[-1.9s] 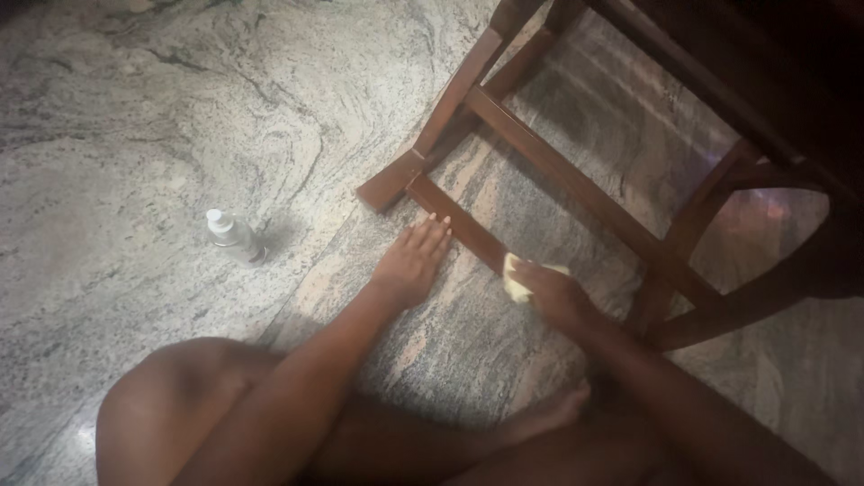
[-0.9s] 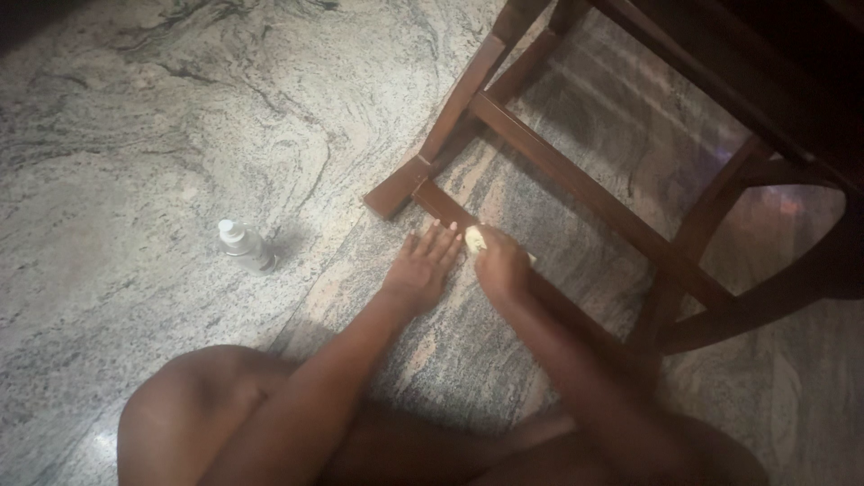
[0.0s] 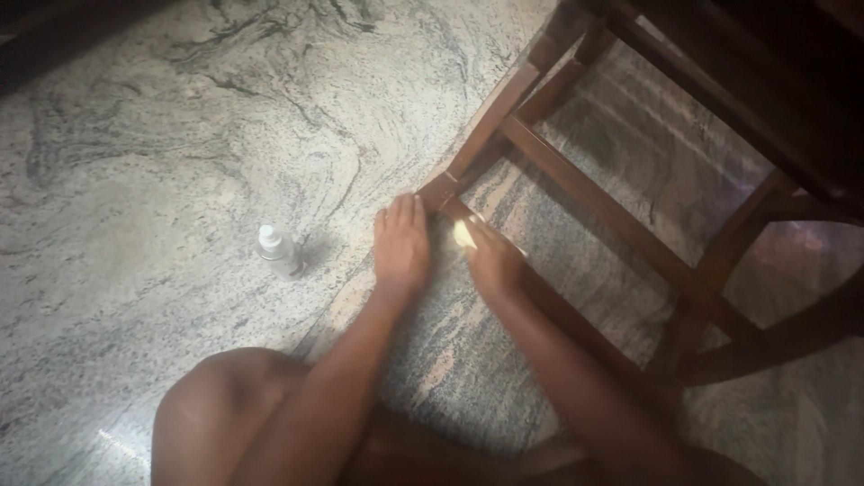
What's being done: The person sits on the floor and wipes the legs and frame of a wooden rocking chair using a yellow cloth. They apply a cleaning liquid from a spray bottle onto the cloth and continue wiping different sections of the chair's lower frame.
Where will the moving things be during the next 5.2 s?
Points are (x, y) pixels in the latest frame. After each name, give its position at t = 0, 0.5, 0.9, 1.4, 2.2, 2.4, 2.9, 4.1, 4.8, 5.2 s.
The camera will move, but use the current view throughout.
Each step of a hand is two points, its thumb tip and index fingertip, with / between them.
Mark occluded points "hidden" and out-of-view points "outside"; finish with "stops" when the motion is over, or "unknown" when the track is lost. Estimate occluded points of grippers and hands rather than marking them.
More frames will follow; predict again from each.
yellow cloth: (464, 234) (467, 237) (566, 325) (568, 329) (460, 220) (495, 256) (616, 354) (610, 341) (619, 337) (663, 353)
left hand: (421, 226)/(416, 187) (419, 229)/(391, 191) (420, 229)/(391, 193) (423, 230)/(401, 196) (446, 241)/(440, 205) (447, 244)/(441, 209) (447, 256)/(454, 216) (505, 275)/(513, 252) (561, 312)/(537, 266) (558, 314)/(553, 273)
right hand: (472, 248)/(469, 225) (483, 260)/(466, 233) (575, 342)/(559, 320) (580, 343)/(573, 318) (476, 241)/(462, 217) (504, 274)/(489, 245) (612, 339)/(605, 352) (610, 330)/(608, 334) (631, 346)/(607, 330) (663, 390)/(646, 360)

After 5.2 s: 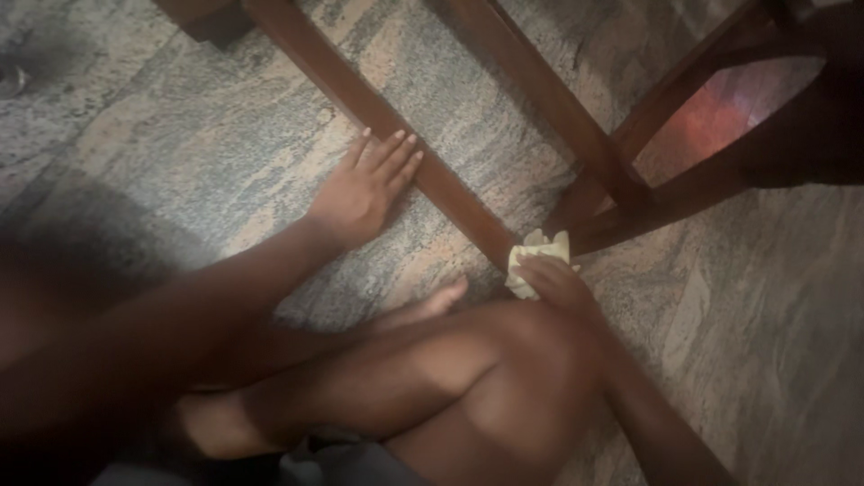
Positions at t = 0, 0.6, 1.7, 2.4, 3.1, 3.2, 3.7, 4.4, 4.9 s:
yellow cloth: (536, 261) (506, 220) (323, 57) (295, 29) outside (263, 3) outside (241, 18) (240, 4)
wooden rocking chair: (574, 81) (574, 81) (592, 4) outside outside outside outside outside outside
left hand: (418, 201)/(423, 147) (411, 192)/(429, 148) (221, 53)/(178, 12) (215, 45)/(181, 25) (210, 45)/(176, 24) (210, 45)/(175, 27) (201, 49)/(172, 27) (212, 45)/(185, 32) (210, 40)/(187, 36)
right hand: (523, 301)/(516, 267) (503, 217)/(503, 211) (341, 63)/(324, 16) (304, 46)/(304, 7) outside (281, 20)/outside outside (264, 27)/outside (253, 35)/(242, 1)

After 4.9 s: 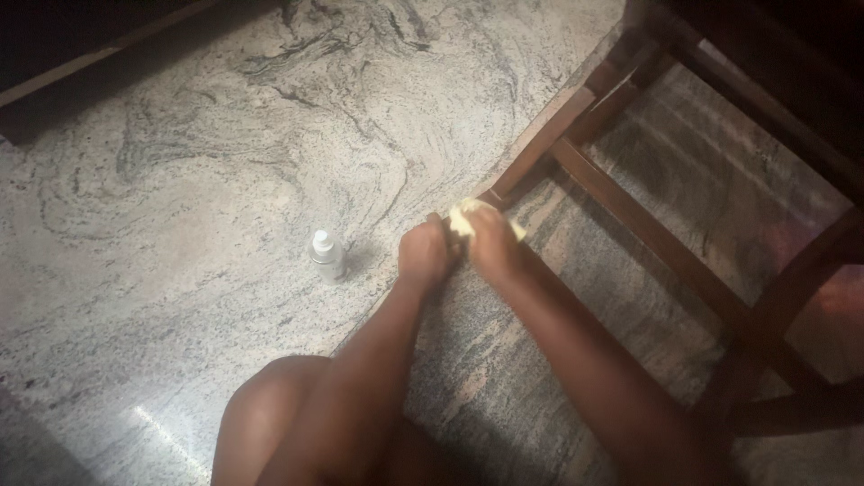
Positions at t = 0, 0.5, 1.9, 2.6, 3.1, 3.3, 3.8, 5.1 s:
yellow cloth: (467, 216) (483, 227) (489, 235) (576, 250) (514, 203) (497, 213) (592, 319) (614, 328)
wooden rocking chair: (698, 205) (713, 216) (746, 201) (752, 203) (757, 186) (751, 188) (756, 217) (699, 225)
left hand: (461, 240)/(442, 238) (443, 234)/(434, 234) (452, 248)/(447, 245) (464, 240)/(455, 224) (481, 225)/(457, 225) (473, 229)/(460, 226) (481, 227)/(461, 225) (510, 256)/(522, 237)
right hand: (474, 232)/(467, 214) (489, 241)/(487, 223) (440, 241)/(445, 213) (579, 239)/(584, 225) (494, 209)/(487, 189) (496, 224)/(491, 209) (597, 326)/(586, 314) (622, 335)/(614, 323)

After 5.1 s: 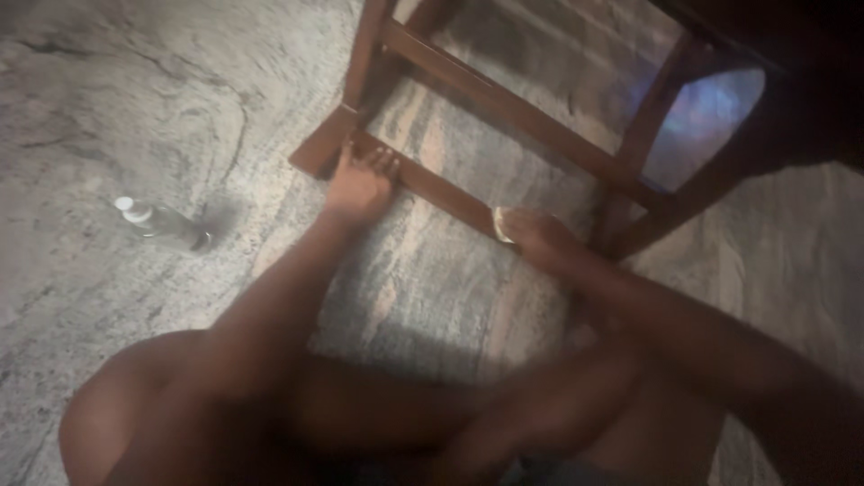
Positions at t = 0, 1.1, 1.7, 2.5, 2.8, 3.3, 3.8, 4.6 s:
yellow cloth: (504, 225) (541, 217) (594, 270) (564, 249) (584, 251) (544, 271) (546, 305) (512, 265)
wooden rocking chair: (553, 101) (548, 110) (559, 103) (572, 98) (577, 83) (583, 81) (600, 90) (600, 90)
left hand: (385, 182)/(393, 159) (523, 245)/(518, 206) (513, 242)/(510, 211) (476, 206)/(478, 191) (504, 239)/(491, 211) (535, 321)/(521, 301) (504, 295)/(498, 273) (444, 200)/(466, 182)
right hand: (511, 230)/(503, 221) (550, 217)/(533, 212) (615, 298)/(592, 284) (576, 274)/(556, 262) (578, 230)/(569, 215) (532, 295)/(536, 296) (545, 287)/(532, 270) (520, 262)/(503, 211)

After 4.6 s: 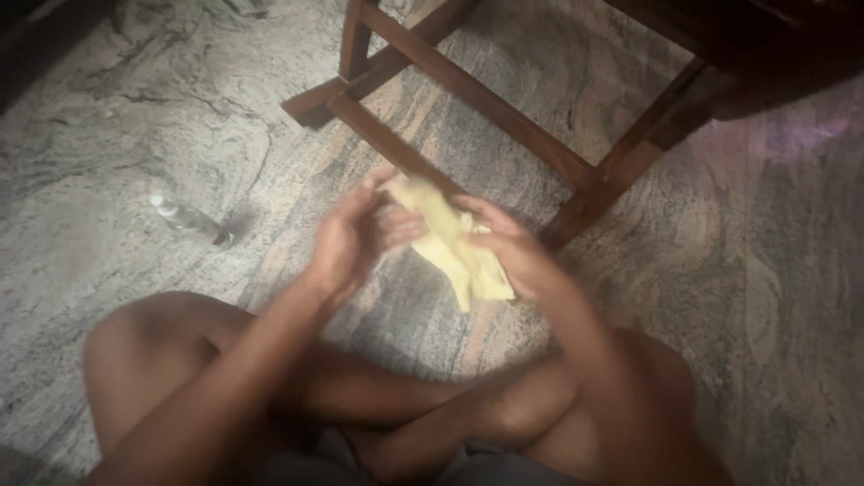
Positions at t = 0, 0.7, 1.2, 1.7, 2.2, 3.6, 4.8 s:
yellow cloth: (452, 246) (424, 262) (415, 263) (379, 280) (415, 263) (388, 281) (416, 271)
left hand: (370, 188)/(401, 177) (394, 240)/(403, 223) (391, 246)/(394, 243) (392, 249)/(402, 250) (395, 249)/(396, 250) (403, 253)/(405, 248) (403, 265)/(407, 266)
right hand: (463, 243)/(453, 205) (442, 245)/(446, 224) (460, 248)/(463, 238) (434, 272)/(437, 225) (451, 249)/(447, 240) (447, 240)/(437, 249) (462, 221)/(457, 213)

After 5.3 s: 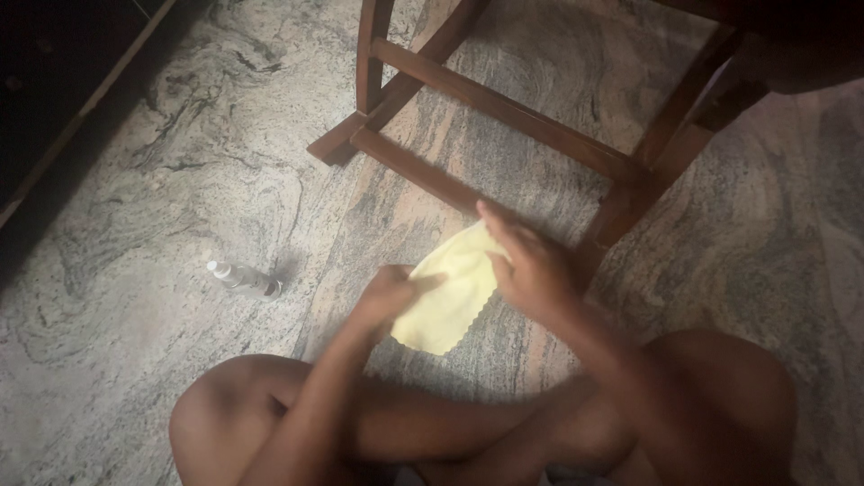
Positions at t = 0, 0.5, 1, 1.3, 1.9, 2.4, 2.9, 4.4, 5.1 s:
yellow cloth: (452, 290) (427, 277) (438, 277) (454, 279) (479, 307) (604, 242) (582, 250) (564, 288) (584, 252)
wooden rocking chair: (537, 105) (537, 105) (537, 105) (537, 105) (537, 105) (537, 105) (535, 99) (522, 96) (535, 94)
left hand: (439, 278)/(437, 286) (397, 250)/(427, 254) (386, 232)/(440, 239) (417, 250)/(439, 256) (454, 281)/(462, 268) (523, 330)/(506, 287) (574, 318)/(552, 291) (566, 310)/(557, 299) (573, 319)/(557, 312)
right hand: (494, 255)/(481, 208) (448, 321)/(422, 311) (492, 252)/(489, 235) (481, 258)/(466, 253) (483, 300)/(466, 281) (617, 239)/(605, 218) (592, 255)/(587, 242) (560, 296)/(563, 284) (594, 259)/(589, 251)

